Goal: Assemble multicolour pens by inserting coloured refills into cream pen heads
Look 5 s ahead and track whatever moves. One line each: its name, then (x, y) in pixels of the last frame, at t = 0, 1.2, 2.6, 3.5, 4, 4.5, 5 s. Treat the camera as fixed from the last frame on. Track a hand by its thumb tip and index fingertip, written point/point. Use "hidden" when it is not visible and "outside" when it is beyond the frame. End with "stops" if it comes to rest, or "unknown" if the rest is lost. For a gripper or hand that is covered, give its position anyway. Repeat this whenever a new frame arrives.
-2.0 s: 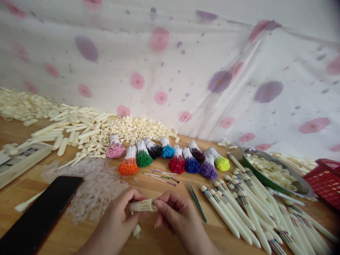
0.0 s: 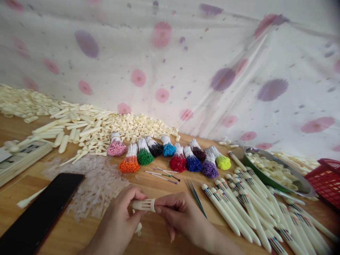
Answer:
cream slotted pen barrel: (142, 205) (145, 211) (138, 201) (138, 206) (138, 205) (141, 205) (148, 210)
teal tweezers: (197, 199) (197, 199) (197, 199) (171, 217) (168, 223) (168, 214) (173, 213)
left hand: (141, 207)/(145, 204) (146, 215)/(148, 213) (138, 203)/(137, 203) (138, 203)/(137, 202) (138, 204)/(136, 203) (139, 203)/(143, 201) (143, 212)/(156, 199)
right hand: (153, 206)/(145, 220) (155, 207)/(153, 218) (185, 177)/(186, 185) (170, 218)/(169, 219) (166, 219)/(167, 227) (171, 217)/(167, 222) (181, 221)/(173, 216)

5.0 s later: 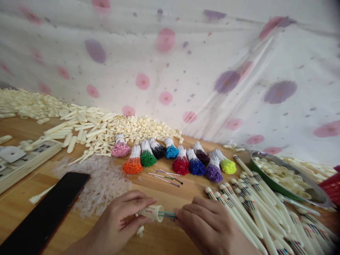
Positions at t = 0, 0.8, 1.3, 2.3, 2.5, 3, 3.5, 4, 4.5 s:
cream slotted pen barrel: (150, 212) (140, 214) (140, 213) (111, 186) (118, 185) (120, 183) (121, 181) (133, 183) (137, 191)
teal tweezers: (174, 215) (168, 223) (162, 230) hidden hidden hidden (173, 205) stops
orange-tipped refill: hidden hidden hidden hidden hidden hidden (133, 159) (168, 182) (159, 191)
left hand: (146, 213)/(158, 201) (140, 207)/(138, 209) (140, 206)/(138, 209) (123, 171)/(121, 171) (129, 166)/(128, 171) (129, 165)/(128, 173) (130, 164)/(129, 168) (134, 186)/(136, 179) (137, 191)/(141, 186)
right hand: (182, 224)/(175, 219) (176, 218)/(169, 229) (168, 220)/(169, 241) (130, 158)/(135, 168) (133, 162)/(136, 170) (139, 162)/(141, 164) (136, 168)/(138, 172) (184, 182)/(195, 196) (177, 191)/(186, 203)

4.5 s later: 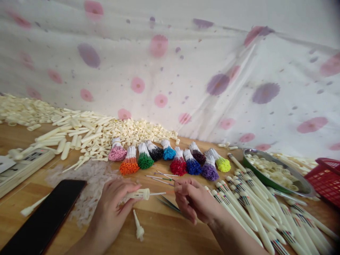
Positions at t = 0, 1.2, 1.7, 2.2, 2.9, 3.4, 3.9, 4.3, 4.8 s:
cream slotted pen barrel: (136, 195) (136, 197) (142, 203) (138, 200) (136, 197) (137, 198) (143, 203) (141, 202) (129, 193)
orange-tipped refill: (158, 193) (152, 198) (149, 199) (146, 200) (144, 195) (144, 196) (144, 201) (142, 203) (130, 193)
left hand: (136, 194)/(140, 189) (131, 195)/(139, 191) (137, 200)/(144, 199) (136, 200)/(138, 197) (140, 197)/(137, 197) (140, 199)/(137, 197) (141, 204)/(148, 194) (141, 202)/(142, 198) (137, 192)/(130, 193)
right hand: (176, 192)/(184, 203) (167, 193)/(177, 208) (157, 198)/(162, 214) (171, 203)/(172, 196) (167, 207)/(167, 211) (166, 208)/(169, 218) (170, 208)/(171, 217) (174, 210)/(172, 212) (168, 193)/(172, 195)

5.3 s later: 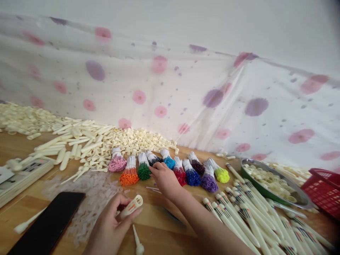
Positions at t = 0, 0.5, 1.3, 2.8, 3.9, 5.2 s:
cream slotted pen barrel: (130, 208) (138, 187) (142, 196) (151, 203) (151, 203) (152, 210)
orange-tipped refill: (132, 208) (140, 188) (144, 198) (155, 203) (155, 203) (156, 209)
green-tipped refill: hidden hidden (174, 185) (173, 192) (170, 195) (159, 205)
left hand: (138, 208)/(132, 210) (146, 189)/(141, 190) (150, 196)/(144, 197) (155, 207)/(157, 198) (154, 207)/(156, 198) (156, 213)/(158, 208)
right hand: (151, 175)/(148, 170) (152, 168)/(149, 169) (194, 177)/(194, 189) (186, 179)/(190, 191) (187, 181)/(190, 196) (166, 202)/(169, 216)

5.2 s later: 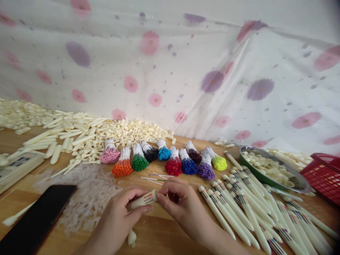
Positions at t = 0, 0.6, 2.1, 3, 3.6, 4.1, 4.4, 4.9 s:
cream slotted pen barrel: (143, 200) (143, 207) (140, 209) (139, 220) (140, 221) (140, 208) (140, 212) (141, 219)
teal tweezers: (167, 207) (163, 202) (163, 204) (166, 210) (166, 213) (168, 205) (167, 207) (168, 211)
left hand: (147, 203)/(150, 198) (145, 213)/(152, 202) (139, 212)/(145, 218) (138, 219)/(147, 231) (140, 221)/(143, 240) (143, 215)/(147, 204) (139, 214)/(149, 209) (140, 220)/(148, 223)
right hand: (156, 193)/(160, 206) (164, 208)/(165, 202) (170, 206)/(162, 205) (176, 217)/(162, 210) (174, 217)/(163, 213) (173, 206)/(164, 210) (176, 211)/(166, 209) (176, 216)/(166, 212)

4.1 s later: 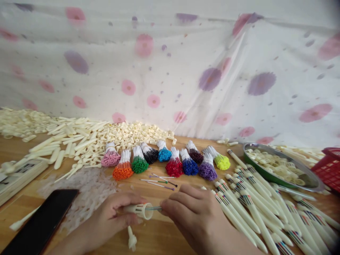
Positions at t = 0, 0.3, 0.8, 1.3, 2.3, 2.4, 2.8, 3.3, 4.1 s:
cream slotted pen barrel: (139, 210) (139, 215) (139, 222) (141, 222) (140, 210) (137, 209) (136, 215) (136, 222) (140, 222)
teal tweezers: (164, 208) (163, 210) (163, 215) (165, 218) (170, 207) (168, 207) (165, 215) (163, 211) (166, 216)
left hand: (141, 218)/(147, 207) (137, 217)/(147, 211) (137, 223)/(147, 226) (138, 223)/(151, 219) (141, 218)/(146, 205) (141, 216)/(145, 205) (134, 214)/(148, 216) (137, 213)/(145, 229) (141, 227)/(150, 222)
right hand: (169, 209)/(161, 213) (171, 214)/(163, 212) (171, 220)/(162, 215) (168, 222)/(164, 219) (172, 204)/(169, 212) (173, 206)/(168, 211) (173, 215)/(164, 212) (170, 215)/(164, 215) (168, 222)/(168, 227)

